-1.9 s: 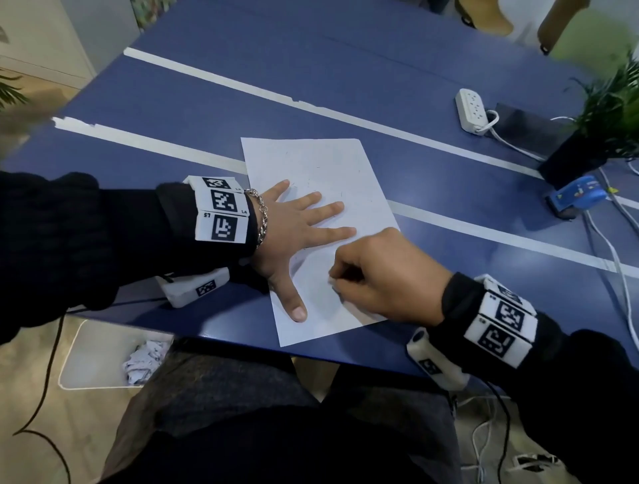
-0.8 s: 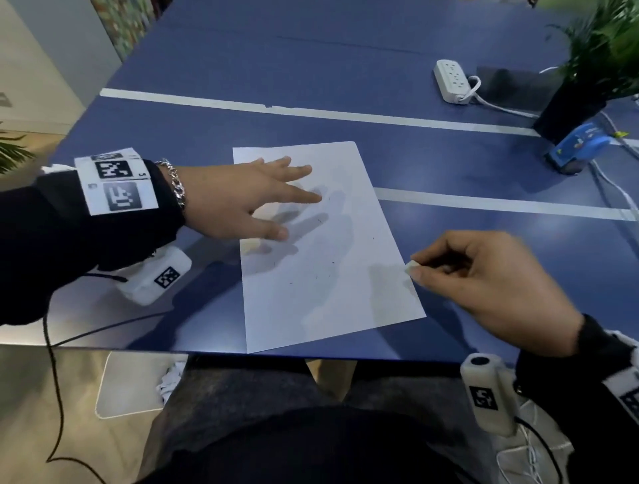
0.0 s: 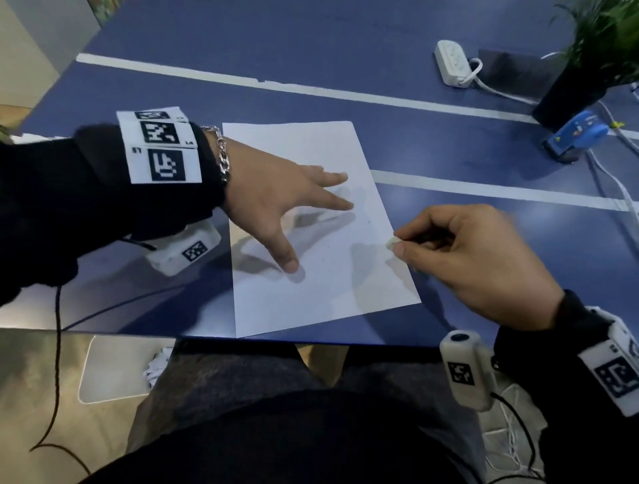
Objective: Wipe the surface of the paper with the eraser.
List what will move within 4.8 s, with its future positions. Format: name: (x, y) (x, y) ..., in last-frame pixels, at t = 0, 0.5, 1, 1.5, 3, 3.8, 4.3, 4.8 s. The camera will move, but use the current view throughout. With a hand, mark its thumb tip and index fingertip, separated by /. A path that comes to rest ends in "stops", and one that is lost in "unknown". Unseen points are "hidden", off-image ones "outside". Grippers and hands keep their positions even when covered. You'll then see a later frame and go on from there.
small white eraser: (392, 242) (337, 261) (315, 290) (400, 247) (375, 244) (372, 277) (393, 255) (383, 257)
left hand: (297, 266)/(350, 200) (279, 315)/(343, 224) (277, 315)/(345, 223) (310, 292)/(355, 205) (326, 305)/(372, 207) (325, 308)/(371, 210) (343, 298)/(376, 209) (337, 317)/(376, 213)
right hand: (395, 244)/(400, 245) (337, 255)/(339, 254) (325, 281)/(327, 289) (400, 248)/(404, 247) (381, 239)/(382, 245) (381, 277)/(379, 278) (396, 253)/(395, 251) (389, 256)/(386, 255)

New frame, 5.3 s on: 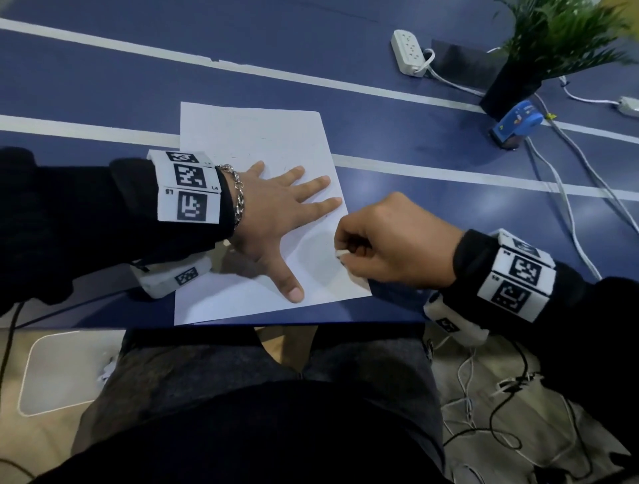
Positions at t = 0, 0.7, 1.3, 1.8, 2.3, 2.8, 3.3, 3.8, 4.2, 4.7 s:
white paper sheet: (263, 211) (259, 219) (258, 219) (258, 219) (258, 219) (258, 219) (237, 229) (241, 221) stops
small white eraser: (341, 255) (337, 218) (330, 217) (311, 241) (318, 227) (317, 259) (345, 243) (337, 235) (318, 251) (318, 246)
left hand: (299, 298)/(335, 195) (300, 293)/(331, 188) (299, 296)/(332, 189) (297, 297)/(331, 194) (298, 297)/(330, 193) (301, 297)/(330, 187) (319, 295)/(332, 193) (318, 301)/(331, 189) stops
right hand: (348, 252)/(346, 251) (344, 214)/(342, 213) (335, 212)/(337, 218) (320, 235)/(323, 242) (326, 224)/(327, 231) (322, 254)/(322, 257) (349, 240)/(350, 240) (347, 233)/(346, 238) (327, 246)/(330, 254) (328, 242)/(328, 248)

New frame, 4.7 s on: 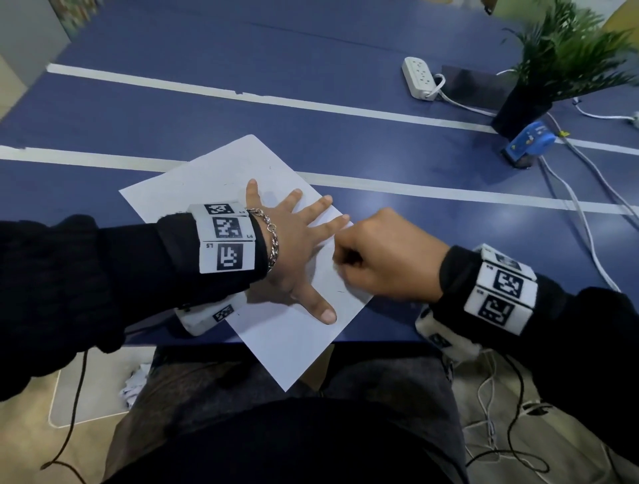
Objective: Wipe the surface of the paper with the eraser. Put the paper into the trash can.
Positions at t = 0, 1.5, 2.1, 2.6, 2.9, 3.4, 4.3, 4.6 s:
white paper sheet: (263, 251) (263, 251) (263, 251) (278, 246) (273, 267) (71, 475) (105, 395) (76, 395)
small white eraser: (337, 267) (346, 246) (400, 250) stops
left hand: (337, 320)/(346, 213) (317, 311)/(331, 201) (272, 153)/(265, 122) (232, 174)/(228, 149) (221, 174)/(211, 156) outside (48, 422)/(52, 408) (108, 379)/(100, 352)
right hand: (347, 263)/(347, 269) (352, 243)/(354, 246) (403, 245)/(401, 242) (327, 358)/(309, 312) (341, 348)/(324, 334) (281, 444)/(280, 409) (169, 364)/(183, 363) (156, 352)/(148, 352)

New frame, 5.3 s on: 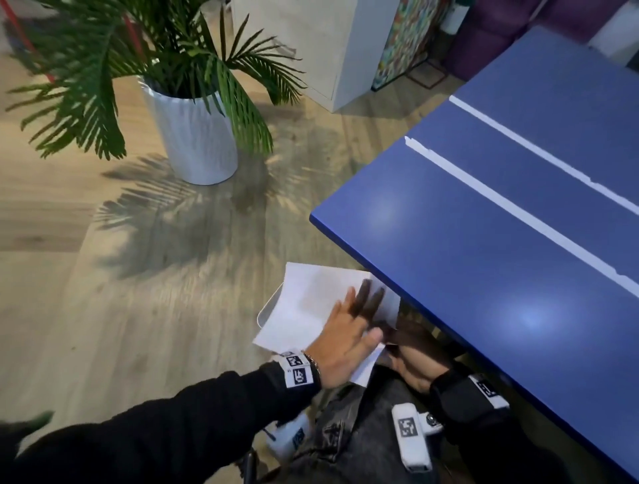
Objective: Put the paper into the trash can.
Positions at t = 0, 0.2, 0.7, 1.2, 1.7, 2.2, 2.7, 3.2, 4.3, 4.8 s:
white paper sheet: (327, 315) (348, 335) (354, 338) (342, 325) (353, 370) (422, 374) (628, 345) outside (578, 377) (453, 364)
left hand: (380, 327)/(379, 289) (288, 320)/(263, 301) (292, 314)/(300, 324) (389, 373)/(393, 320) (294, 354)/(260, 361) (383, 408)/(370, 303) (596, 309)/outside (611, 389)/(601, 325) outside/(608, 236) (417, 269)/(389, 254)
right hand: (373, 329)/(364, 318) (390, 335)/(379, 326) (420, 358)/(412, 356) (393, 343)/(390, 359) (420, 393)/(400, 385) (562, 483)/(535, 437) outside outside outside outside

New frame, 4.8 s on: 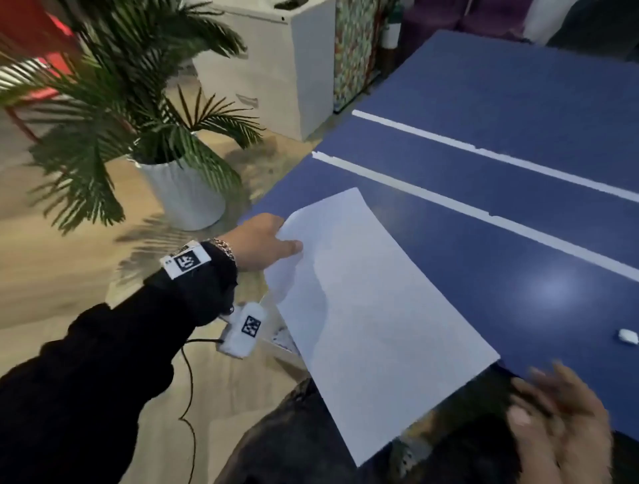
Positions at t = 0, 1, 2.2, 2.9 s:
white paper sheet: (369, 314) (305, 322) (309, 306) (282, 313)
left hand: (306, 245)/(297, 240) (274, 347)/(276, 331) (242, 308)/(247, 314) (251, 318)/(255, 313)
right hand: (494, 392)/(528, 347) (340, 323)/(341, 335) (342, 313)/(338, 314) (324, 318)/(322, 323)

